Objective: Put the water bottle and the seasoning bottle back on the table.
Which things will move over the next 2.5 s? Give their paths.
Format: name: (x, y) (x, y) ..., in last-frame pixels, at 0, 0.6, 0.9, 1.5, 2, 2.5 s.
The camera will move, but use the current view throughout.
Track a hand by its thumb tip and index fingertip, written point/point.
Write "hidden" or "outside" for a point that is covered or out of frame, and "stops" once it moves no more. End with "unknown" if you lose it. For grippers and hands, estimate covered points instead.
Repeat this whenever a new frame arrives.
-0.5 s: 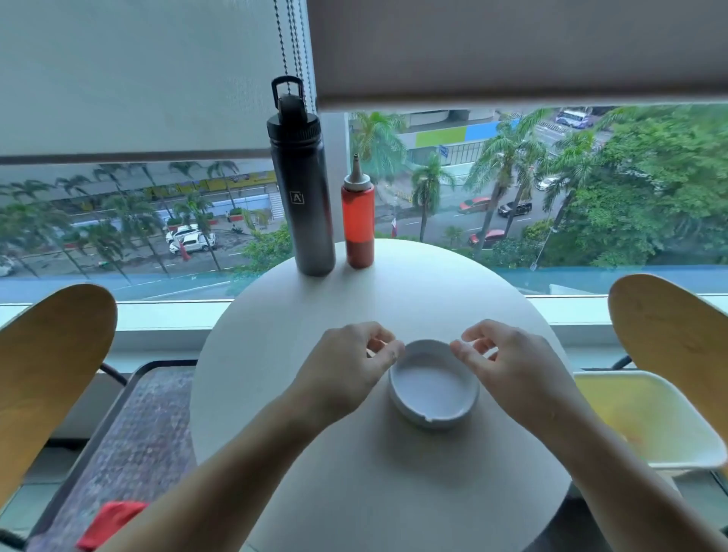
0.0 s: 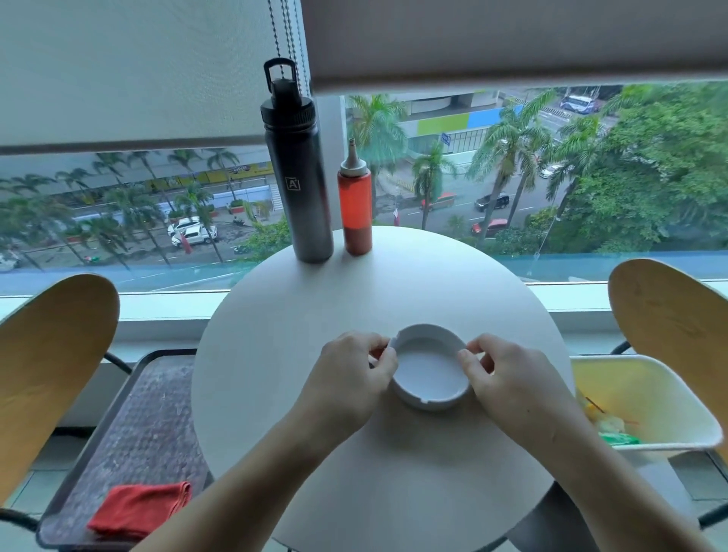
white round ashtray: (429, 365) (427, 346) (421, 311) (421, 255) (416, 230) (411, 230)
left hand: (392, 345)/(398, 357) (389, 328)/(398, 332) (386, 292)/(389, 300) (387, 238)/(395, 246) (380, 237)/(399, 229) (382, 239)/(394, 221)
right hand: (463, 349)/(461, 357) (466, 329)/(462, 350) (463, 296)/(456, 318) (458, 245)/(453, 266) (451, 223)/(446, 241) (445, 223)/(437, 241)

